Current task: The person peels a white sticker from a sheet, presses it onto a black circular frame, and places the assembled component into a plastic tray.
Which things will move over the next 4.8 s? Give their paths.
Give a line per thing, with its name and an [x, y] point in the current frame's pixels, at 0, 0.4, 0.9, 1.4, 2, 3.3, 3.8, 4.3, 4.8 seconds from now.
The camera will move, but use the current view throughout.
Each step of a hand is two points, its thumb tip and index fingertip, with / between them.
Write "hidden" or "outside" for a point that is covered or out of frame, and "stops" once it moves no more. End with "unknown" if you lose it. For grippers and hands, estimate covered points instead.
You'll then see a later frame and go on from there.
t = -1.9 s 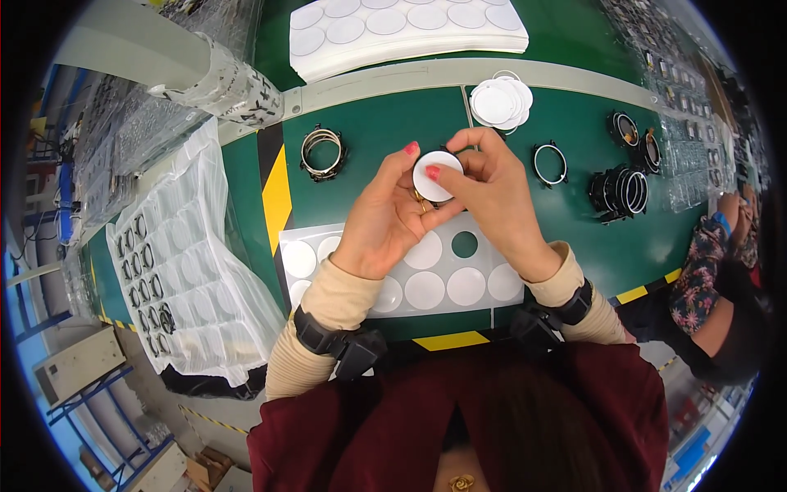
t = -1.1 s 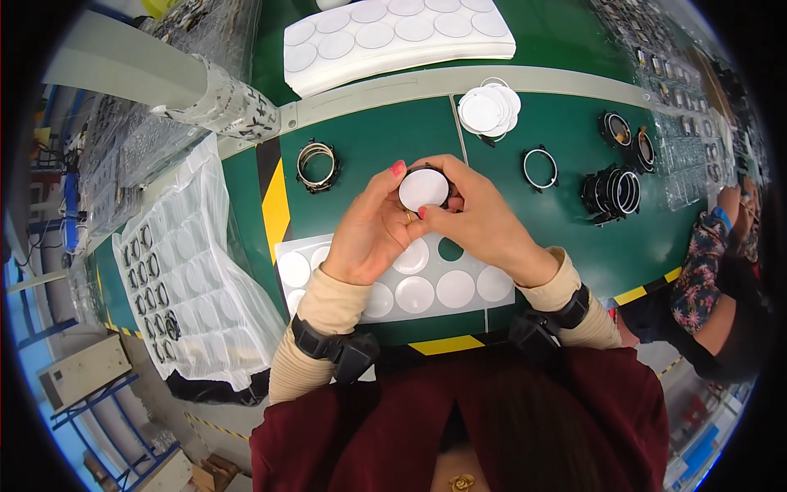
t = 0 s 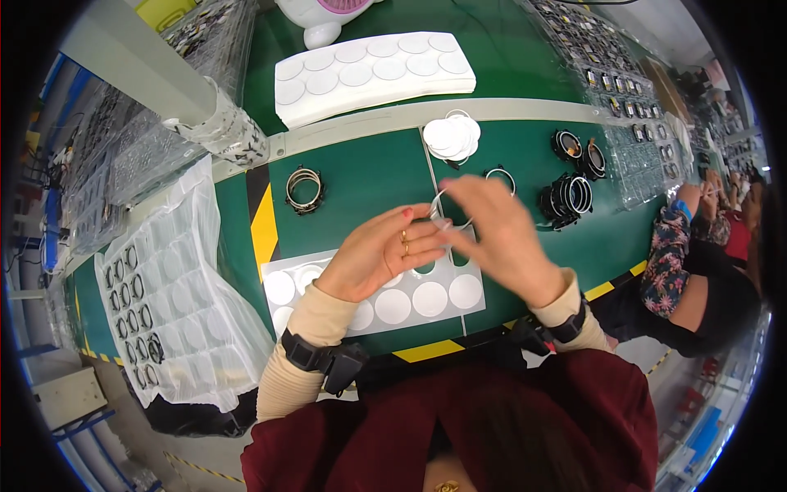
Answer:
black circular frame: [453, 209] [476, 197] [502, 183] stops
black circular frame: [304, 187] [304, 187] [304, 187] [304, 187] [304, 187] [403, 201] [404, 204] [404, 208] [392, 199]
round white sticker: [393, 267] [393, 267] [393, 267] [397, 275] [396, 277] [402, 201] [403, 204] [403, 207] [391, 199]
clear sheet of round stickers: [373, 290] [373, 290] [373, 290] [389, 286] [382, 296] stops
left hand: [403, 207]/[429, 213] [383, 214]/[397, 212] [369, 273]/[357, 261] [353, 274]/[344, 262] [282, 177]/[273, 184] [375, 178]/[401, 183] [373, 185]/[396, 187] [373, 190]/[398, 190] [370, 181]/[387, 190]
right hand: [446, 243]/[440, 193] [467, 212]/[478, 167] [409, 270]/[401, 235] [407, 278]/[378, 259] [402, 276]/[407, 264] [403, 201]/[416, 176] [393, 198]/[396, 182] [393, 218]/[385, 194] [409, 200]/[408, 179]

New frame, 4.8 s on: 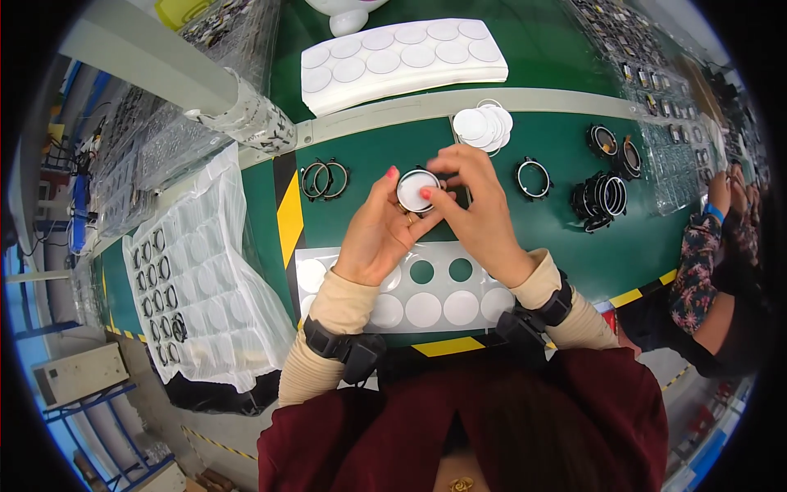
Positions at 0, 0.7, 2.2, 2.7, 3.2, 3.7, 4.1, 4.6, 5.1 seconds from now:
black circular frame: [419, 191] [499, 190] [535, 177] stops
black circular frame: [317, 180] [317, 180] [317, 180] [328, 170] [419, 187] [427, 197] [426, 199] stops
round white sticker: [418, 191] [474, 126] stops
round white sticker: hidden hidden [428, 263] [422, 223] [448, 170] [427, 196] [425, 199] stops
clear sheet of round stickers: [403, 289] [403, 289] [447, 277] [420, 300] stops
left hand: [397, 172]/[414, 181] [431, 197]/[457, 199] [382, 271]/[372, 258] [308, 163]/[307, 160] [393, 168]/[427, 162] [398, 172]/[421, 178] [397, 174]/[418, 179] [399, 178]/[421, 182] [402, 176]/[426, 182]
right hand: [436, 192]/[435, 171] [485, 212]/[489, 163] [438, 267]/[427, 257] [428, 230]/[424, 217] [455, 167]/[445, 168] [430, 197]/[442, 176] [425, 198]/[436, 183] [411, 213]/[411, 185] [421, 211]/[414, 184]

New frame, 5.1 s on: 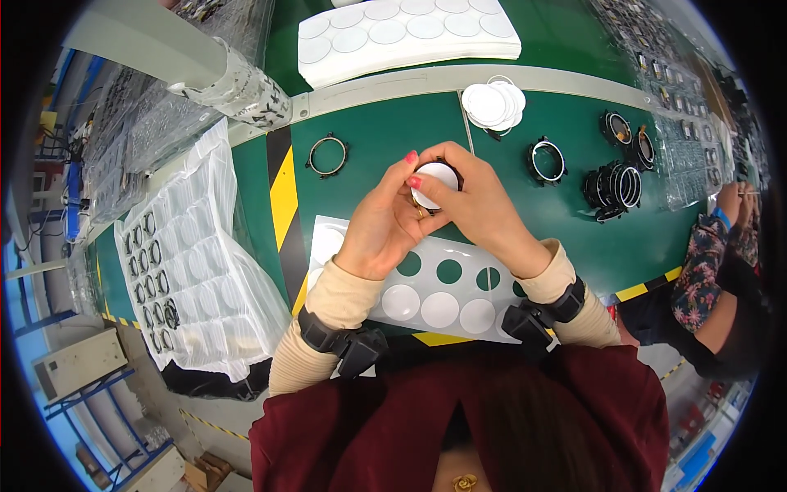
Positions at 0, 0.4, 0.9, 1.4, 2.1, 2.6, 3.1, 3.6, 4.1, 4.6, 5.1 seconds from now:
black circular frame: [435, 184] [433, 185] [413, 171] [483, 194] [554, 161] stops
black circular frame: [327, 156] [327, 156] [327, 156] [327, 156] [327, 156] [327, 156] [327, 156] [344, 142] [436, 159] [426, 164] [430, 164]
round white sticker: [434, 184] [433, 185] [435, 160] [495, 104] stops
round white sticker: [381, 261] [381, 261] [381, 261] [381, 261] [381, 261] [381, 261] [391, 298] [405, 264] [466, 154] [416, 154] [424, 161]
clear sheet of round stickers: [424, 288] [424, 288] [424, 288] [424, 288] [453, 258] [468, 244] [451, 261] stops
left hand: [405, 155]/[430, 162] [411, 156]/[435, 158] [385, 155]/[402, 172] [436, 180]/[460, 190] [369, 261]/[360, 236] [389, 268]/[378, 230] [346, 182]/[333, 162] [333, 136]/[322, 126] [421, 148]/[453, 144] [390, 128]/[434, 137] [395, 134]/[430, 145]
right hand: [424, 193]/[417, 164] [435, 189]/[427, 152] [448, 159]/[457, 150] [477, 210]/[484, 158] [433, 239]/[430, 200] [413, 247]/[391, 209] [419, 255]/[418, 244] [429, 222]/[423, 211] [489, 136]/[471, 123] [440, 153]/[443, 149] [433, 163]/[450, 143]

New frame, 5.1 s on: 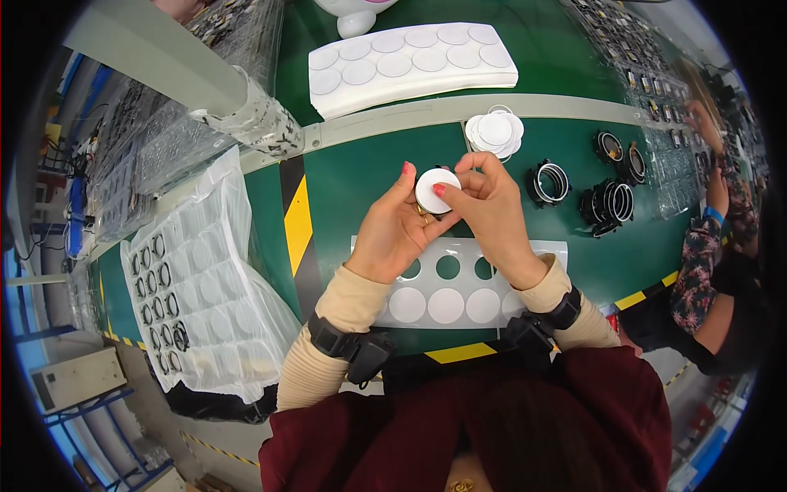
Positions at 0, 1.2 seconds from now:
round white sticker: [438, 191] [431, 205]
right hand: [440, 190]/[455, 170] [420, 199]/[418, 184]

